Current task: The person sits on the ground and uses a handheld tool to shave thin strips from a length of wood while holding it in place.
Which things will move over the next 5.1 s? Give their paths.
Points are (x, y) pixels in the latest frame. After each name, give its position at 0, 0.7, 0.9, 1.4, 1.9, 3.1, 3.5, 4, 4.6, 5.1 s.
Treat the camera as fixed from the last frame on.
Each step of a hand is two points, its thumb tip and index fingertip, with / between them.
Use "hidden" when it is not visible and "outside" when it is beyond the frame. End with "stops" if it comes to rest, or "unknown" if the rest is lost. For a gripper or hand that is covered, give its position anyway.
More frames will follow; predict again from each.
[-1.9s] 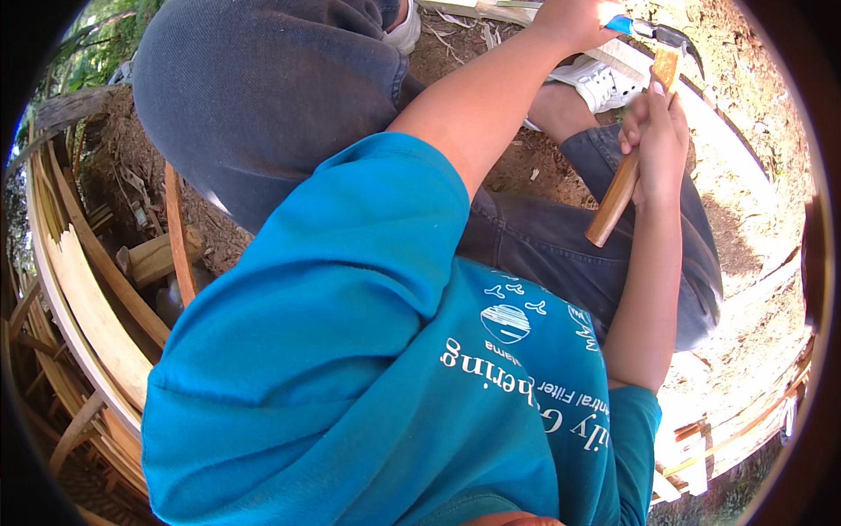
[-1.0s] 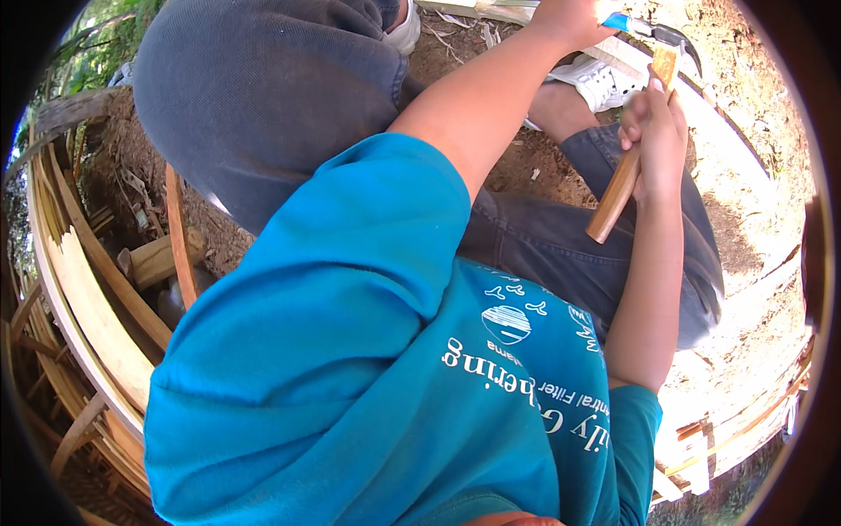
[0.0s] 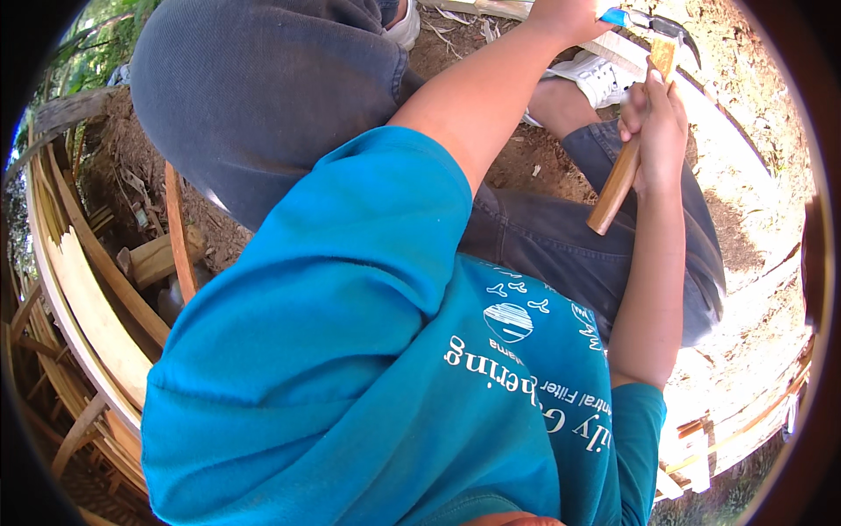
claw hammer with wooden handle: (637, 137) (641, 141) (633, 140) (630, 147) (627, 147) (622, 145) (623, 146) (626, 144) (648, 149) (649, 152)
chisel with blue handle: (608, 16) (606, 17) (605, 25) (601, 19) (599, 20) (594, 15) (594, 15) (594, 21) (619, 34) (623, 31)
left hand: (615, 16)/(617, 5) (611, 17)/(612, 8) (612, 24)/(612, 15) (611, 19)/(610, 7) (611, 32)/(604, 22) (602, 24)/(593, 14) (604, 24)/(592, 17) (598, 26)/(592, 16) (629, 38)/(628, 23) (629, 38)/(627, 25)
right hand: (650, 74)/(643, 84) (657, 80)/(650, 84) (645, 84)/(638, 88) (641, 86)/(637, 93) (639, 83)/(632, 86) (638, 85)/(629, 93) (634, 85)/(629, 95) (644, 82)/(632, 90) (669, 85)/(654, 86) (666, 91)/(654, 94)

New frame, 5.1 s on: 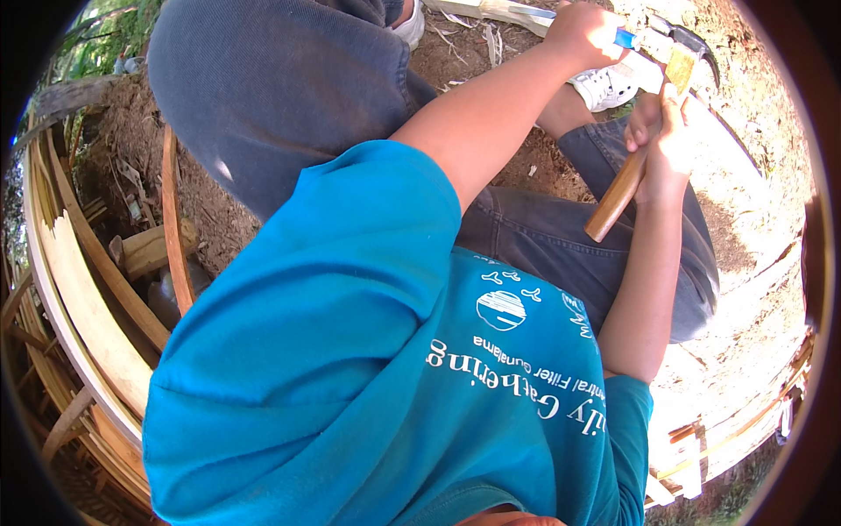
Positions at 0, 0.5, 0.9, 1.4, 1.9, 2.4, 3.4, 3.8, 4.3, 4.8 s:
claw hammer with wooden handle: (644, 150) (632, 165) (624, 163) (626, 159) stops
left hand: (626, 44)/(624, 31) (630, 39)/(626, 28) (623, 47)/(622, 25) (622, 47)/(618, 26) (622, 45)/(618, 27) (622, 44)/(619, 24) (621, 45)/(618, 27) (618, 42)/(614, 21) stops
right hand: (659, 91)/(648, 94) (655, 109)/(650, 120) (652, 105)/(646, 115) (651, 103)/(644, 111) (648, 100)/(642, 109) (655, 98)/(647, 108) (652, 98)/(645, 103) (650, 95)/(644, 100) stops

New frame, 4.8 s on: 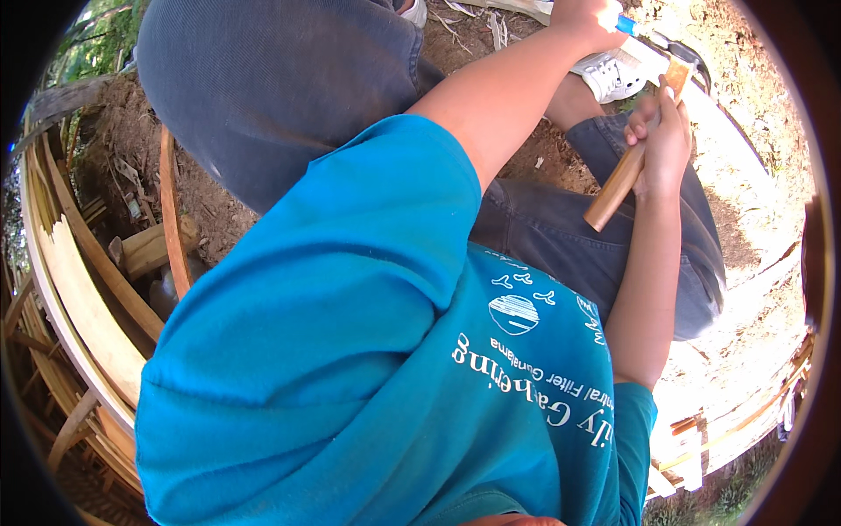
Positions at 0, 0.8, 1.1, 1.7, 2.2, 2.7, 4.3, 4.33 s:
claw hammer with wooden handle: (640, 147) (658, 156) (654, 164) (652, 162) (646, 160) (643, 154) (639, 141) (637, 141)
chisel with blue handle: (622, 22) (634, 37) (637, 39) (637, 36) (631, 29) (628, 15) (617, 13) (616, 13)
left hand: (627, 26)/(618, 13) (637, 44)/(633, 26) (640, 46)/(638, 27) (641, 47)/(637, 31) (633, 37)/(625, 25) (625, 28)/(621, 9) (618, 22)/(610, 10) (619, 22)/(610, 10)
right hand: (663, 88)/(657, 88) (687, 104)/(674, 87) (684, 111)/(669, 91) (679, 114)/(664, 99) (666, 99)/(659, 101) (658, 96)/(658, 98) (651, 80)/(646, 85) (650, 79)/(646, 85)

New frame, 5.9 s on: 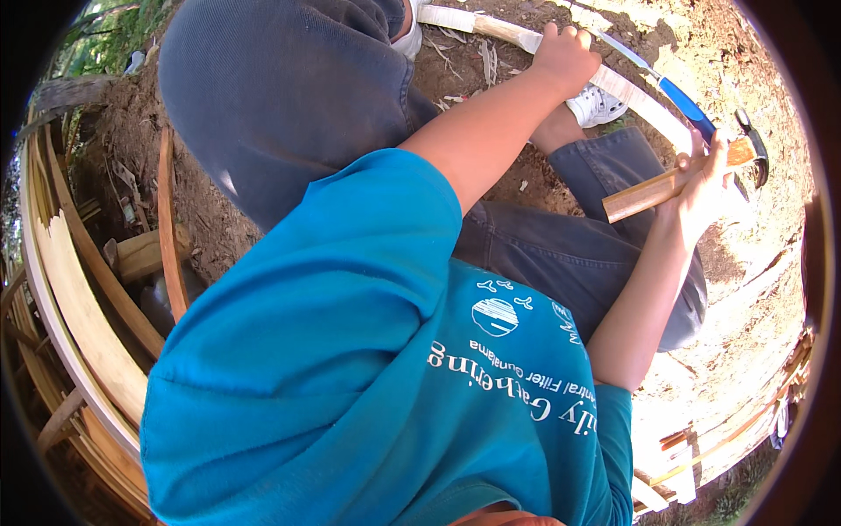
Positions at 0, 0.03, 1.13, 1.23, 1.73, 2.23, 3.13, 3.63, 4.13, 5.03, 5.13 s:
claw hammer with wooden handle: (683, 178) (682, 176) (669, 179) (668, 180) (663, 173) (663, 165) (669, 167) (682, 154) (662, 168) (652, 171) (651, 171)
chisel with blue handle: (670, 89) (667, 87) (650, 85) (649, 85) (637, 83) (635, 81) (643, 82) (690, 95) (656, 60) (645, 33) (645, 31)
left hand: (578, 64)/(590, 59) (578, 65)/(590, 58) (592, 66)/(595, 53) (594, 62)/(596, 50) (581, 72)/(601, 49) (583, 76)/(602, 56) (599, 74)/(601, 56) (668, 105)/(676, 83) (655, 77)/(651, 63) (635, 13)/(642, 38) (636, 11)/(642, 37)
right hand: (716, 134)/(718, 138) (715, 132)/(716, 137) (708, 123)/(706, 133) (708, 123)/(705, 133) (699, 117)/(695, 127) (691, 110)/(693, 120) (703, 115)/(702, 121) (710, 98)/(712, 101) (690, 106)/(682, 102) (678, 113)/(666, 113) (679, 112)/(666, 113)

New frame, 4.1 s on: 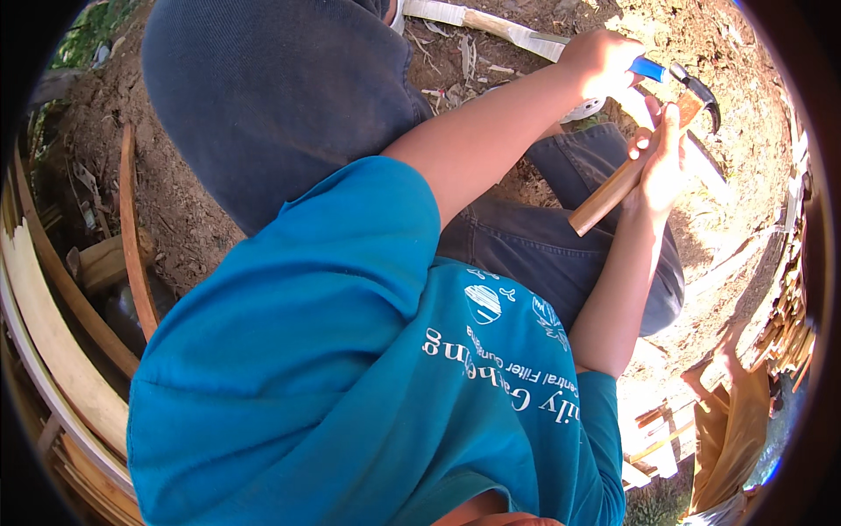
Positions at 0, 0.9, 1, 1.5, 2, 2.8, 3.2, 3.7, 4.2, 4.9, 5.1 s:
claw hammer with wooden handle: (640, 164) (631, 167) (631, 167) (630, 167) (638, 172) (646, 168) (651, 166) (659, 179) (647, 163) (645, 152) (642, 164)
chisel with blue handle: (637, 64) (628, 39) (628, 37) (638, 38) (639, 39) (637, 43) (634, 48) (640, 43) (633, 41) (621, 36) (612, 50)
left hand: (634, 80)/(631, 67) (621, 20)/(624, 43) (623, 18)/(625, 42) (629, 16)/(634, 36) (629, 16)/(638, 34) (629, 23)/(633, 45) (634, 38)/(645, 51) (628, 23)/(633, 45) (625, 18)/(630, 40) (622, 35)/(626, 46) (613, 50)/(609, 45)
right hand: (671, 109)/(662, 105) (659, 115)/(647, 115) (660, 114)/(647, 115) (658, 114)/(645, 118) (667, 120)/(656, 119) (668, 108)/(661, 109) (671, 114)/(662, 116) (681, 122)/(673, 122) (667, 107)/(660, 110) (666, 109)/(659, 112) (660, 112)/(653, 115)

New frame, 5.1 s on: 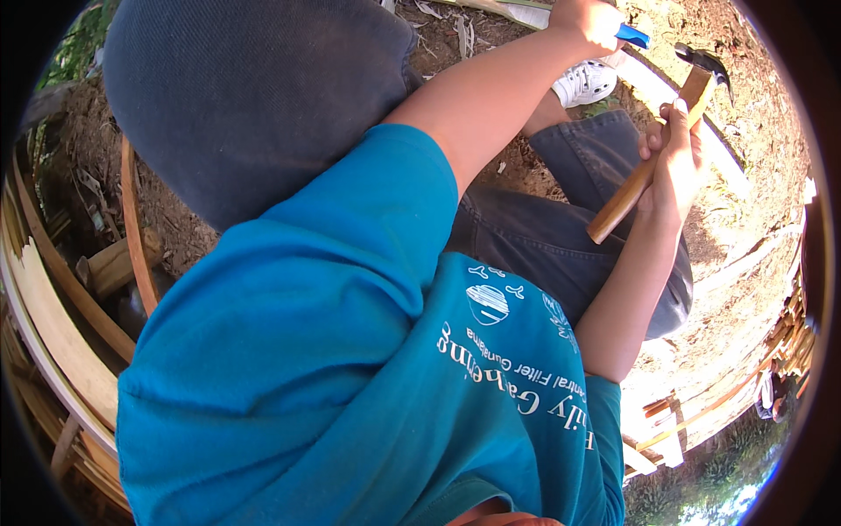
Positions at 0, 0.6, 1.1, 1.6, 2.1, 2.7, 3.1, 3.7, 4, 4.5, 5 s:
claw hammer with wooden handle: (656, 160) (675, 180) (674, 176) (674, 175) (660, 167) (661, 165) (656, 162) (660, 169) (662, 171) (656, 164) (658, 163)
chisel with blue handle: (624, 32) (658, 46) (652, 30) (646, 26) (644, 22) (645, 32) (641, 28) (647, 38) stops
left hand: (625, 32)/(622, 27) (657, 44)/(656, 52) (644, 19)/(649, 37) (642, 19)/(637, 28) (635, 1)/(640, 24) (637, 13)/(651, 30) (637, 24)/(653, 32) (638, 28)/(653, 31) (640, 38)/(650, 35) (638, 39)/(640, 35) (635, 44)/(632, 45)
right hand: (677, 104)/(670, 107) (707, 124)/(696, 127) (704, 121)/(693, 122) (707, 122)/(694, 124) (684, 112)/(673, 114) (684, 107)/(673, 108) (674, 108)/(668, 109) (690, 112)/(678, 115) (693, 114)/(683, 117) (686, 110)/(680, 115) (681, 108)/(677, 111)

